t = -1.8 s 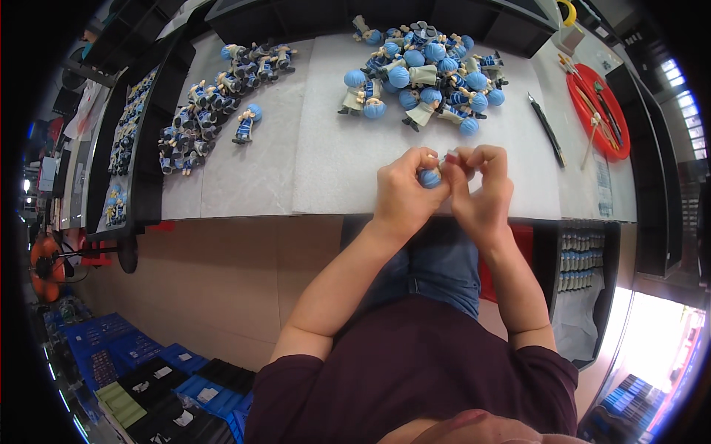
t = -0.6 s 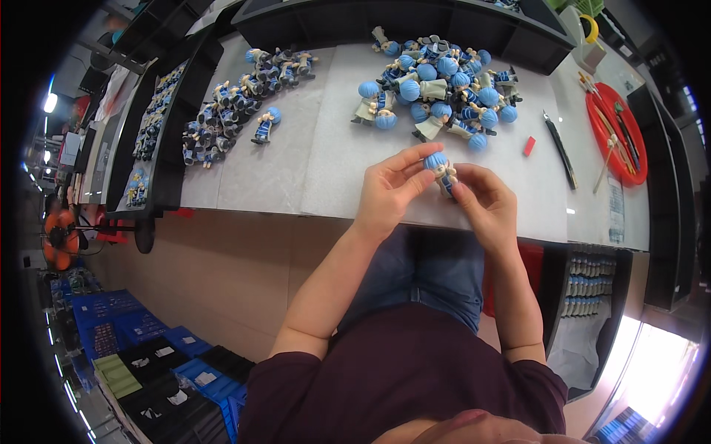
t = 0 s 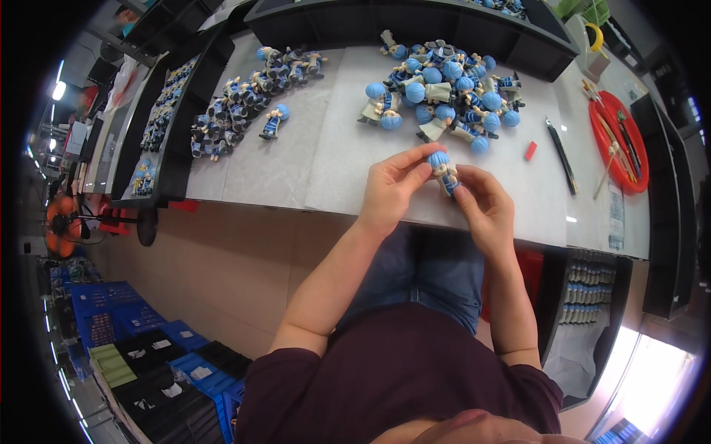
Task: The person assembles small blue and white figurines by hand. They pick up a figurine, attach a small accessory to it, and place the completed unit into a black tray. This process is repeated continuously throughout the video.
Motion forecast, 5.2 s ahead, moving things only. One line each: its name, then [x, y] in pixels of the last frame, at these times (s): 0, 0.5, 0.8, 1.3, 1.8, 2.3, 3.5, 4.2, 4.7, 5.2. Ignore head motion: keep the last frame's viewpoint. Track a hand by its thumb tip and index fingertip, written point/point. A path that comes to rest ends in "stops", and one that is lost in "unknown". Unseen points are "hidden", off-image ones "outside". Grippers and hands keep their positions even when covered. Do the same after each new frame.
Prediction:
blue-haired figurine: [444, 172] [448, 176] [449, 174] [448, 173] [443, 175] [431, 177] [597, 315] hidden hidden hidden
left hand: [429, 165]/[437, 146] [433, 164]/[440, 147] [435, 167]/[441, 145] [436, 164]/[442, 146] [431, 170]/[434, 145] [408, 180]/[415, 142] [387, 165]/[394, 144] [388, 161]/[396, 142] unknown
right hand: [457, 189]/[459, 166] [452, 198]/[464, 169] [454, 194]/[462, 167] [457, 191]/[463, 166] [455, 200]/[468, 165] [448, 196]/[447, 173] [596, 314]/[599, 318] [592, 316]/[595, 314] [561, 321]/[562, 314] [555, 319]/[559, 314]

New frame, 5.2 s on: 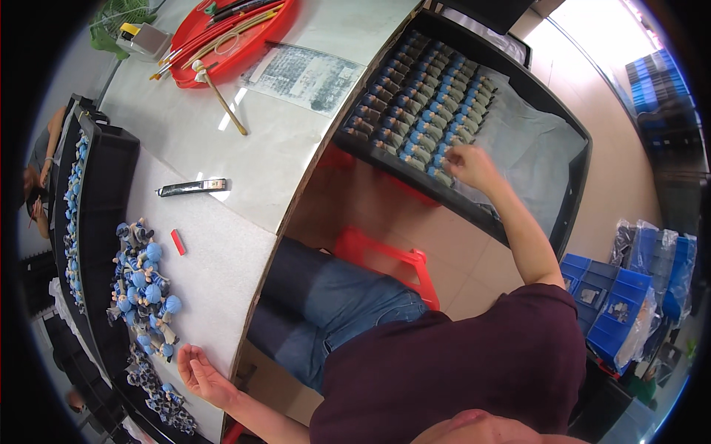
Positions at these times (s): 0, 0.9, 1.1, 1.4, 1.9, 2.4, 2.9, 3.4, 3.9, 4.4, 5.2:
right hand: [453, 164]/[450, 155] [457, 161]/[454, 151] [461, 152]/[459, 144] [464, 149]/[459, 142] [468, 129]/[468, 120] [452, 164]/[447, 158] [448, 172]/[447, 159] [445, 183]/[443, 164] [456, 154]/[454, 141] [466, 118]/[472, 102] [470, 73]/[471, 73]

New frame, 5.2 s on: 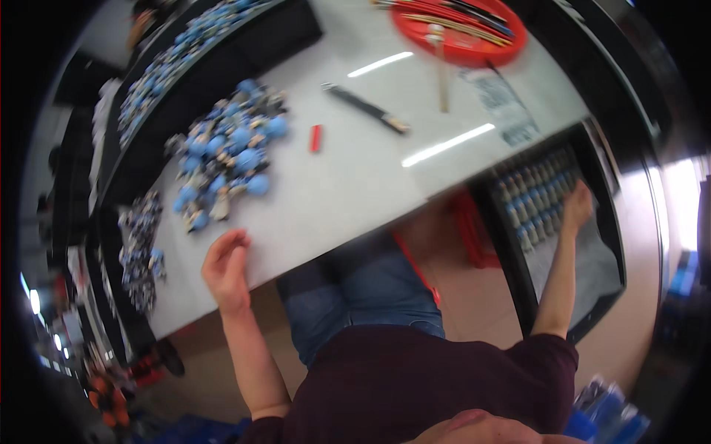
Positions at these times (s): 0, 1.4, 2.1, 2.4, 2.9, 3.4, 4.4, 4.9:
blue-haired figurine: [247, 184] [246, 229] [246, 228] [249, 227] [246, 226] [250, 225] [241, 226] [244, 225]
left hand: [239, 250]/[233, 232] [213, 236]/[220, 215] [215, 237]/[216, 217] [217, 237]/[218, 216] [216, 238]/[217, 217] [222, 234]/[221, 212] [221, 240]/[213, 217] [226, 244]/[216, 220]
right hand: [580, 183]/[579, 183] [253, 228]/[242, 212] [252, 240]/[245, 228] [256, 234]/[245, 221] [251, 252]/[242, 218] [256, 247]/[245, 209] [252, 245]/[239, 210] [253, 238]/[242, 210]

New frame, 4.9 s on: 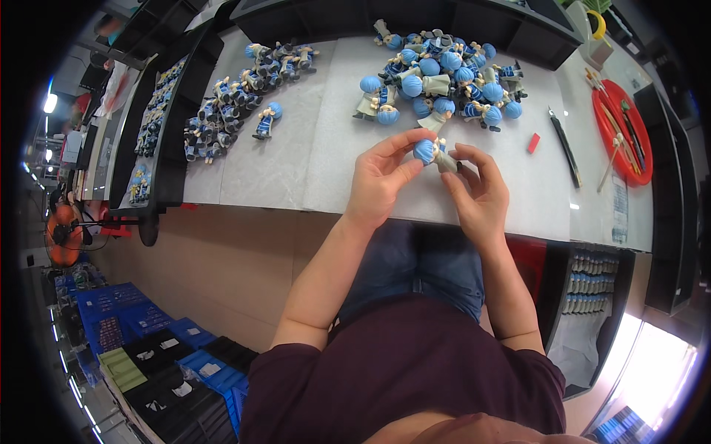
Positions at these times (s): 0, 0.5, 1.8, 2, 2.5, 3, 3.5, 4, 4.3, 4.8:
blue-haired figurine: [437, 155] [434, 157] [602, 307] [601, 306] [601, 305] hidden hidden hidden hidden hidden
blue-haired figurine: [481, 112] [481, 112] [481, 112] [481, 112] [481, 112] [481, 112] [481, 112] [484, 116] [482, 117] [441, 175]
left hand: [422, 161]/[425, 132] [420, 161]/[423, 138] [421, 186]/[428, 166] [422, 188]/[430, 167] [425, 187]/[431, 166] [432, 192]/[440, 171] [449, 200]/[461, 180] [451, 194]/[461, 178] [445, 185]/[456, 174] [431, 153]/[447, 140]
right hand: [447, 175]/[459, 145] [447, 176]/[459, 159] [603, 308]/[606, 309] [600, 308]/[604, 307] [598, 308]/[607, 299] [597, 308]/[609, 299] [615, 254]/[622, 247] [499, 124]/[498, 109] [494, 131]/[493, 108] [458, 166]/[456, 137]

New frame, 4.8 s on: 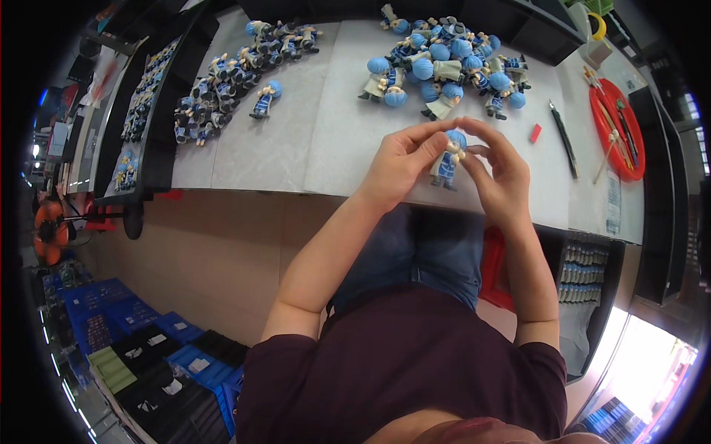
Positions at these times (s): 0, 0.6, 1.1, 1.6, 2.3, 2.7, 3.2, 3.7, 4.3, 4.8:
blue-haired figurine: [450, 159] [447, 146] [446, 145] [447, 144] [449, 148] [445, 146] [443, 151] [449, 144] stops
left hand: [441, 136]/[455, 124] [434, 131]/[438, 115] [434, 130]/[442, 115] [429, 124]/[440, 115] [438, 140]/[442, 120] [431, 132]/[441, 117] [428, 127]/[442, 117] [428, 128]/[439, 111] [430, 142]/[438, 111] [432, 145]/[441, 111]
right hand: [467, 150]/[466, 121] [465, 158]/[455, 141] [448, 173]/[454, 142] [446, 177]/[455, 143] [457, 166]/[454, 145] [452, 169]/[454, 143] [451, 178]/[454, 147] [472, 157]/[456, 143] [465, 160]/[453, 146] [465, 163]/[454, 148]

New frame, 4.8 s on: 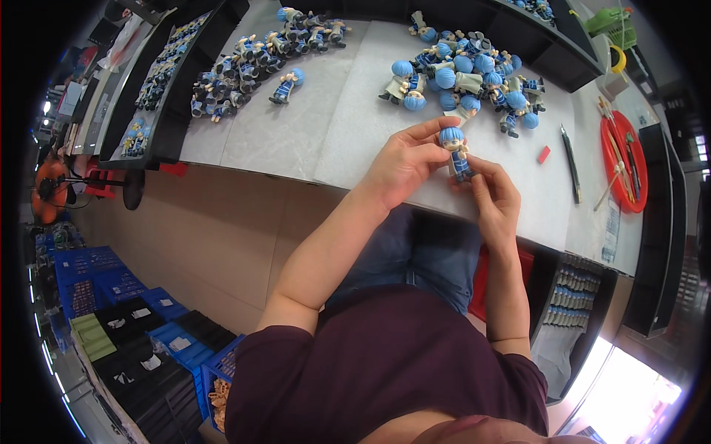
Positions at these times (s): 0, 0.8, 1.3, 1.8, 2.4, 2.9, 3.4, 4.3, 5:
blue-haired figurine: [457, 153] [455, 154] [456, 154] [456, 154] [454, 154] [460, 157] [461, 157] [265, 64] [263, 80]
left hand: [445, 152]/[457, 121] [445, 155]/[459, 122] [446, 152]/[459, 123] [445, 156]/[459, 122] [437, 131]/[457, 121] [439, 131]/[459, 126] [440, 132]/[459, 125] [277, 70]/[266, 43] [284, 89]/[278, 74]
right hand: [474, 174]/[465, 158] [473, 175]/[466, 160] [475, 172]/[467, 158] [476, 173]/[469, 159] [467, 180]/[480, 154] [470, 177]/[475, 157] [471, 176]/[473, 158] [471, 179]/[471, 161] [463, 164]/[461, 140]

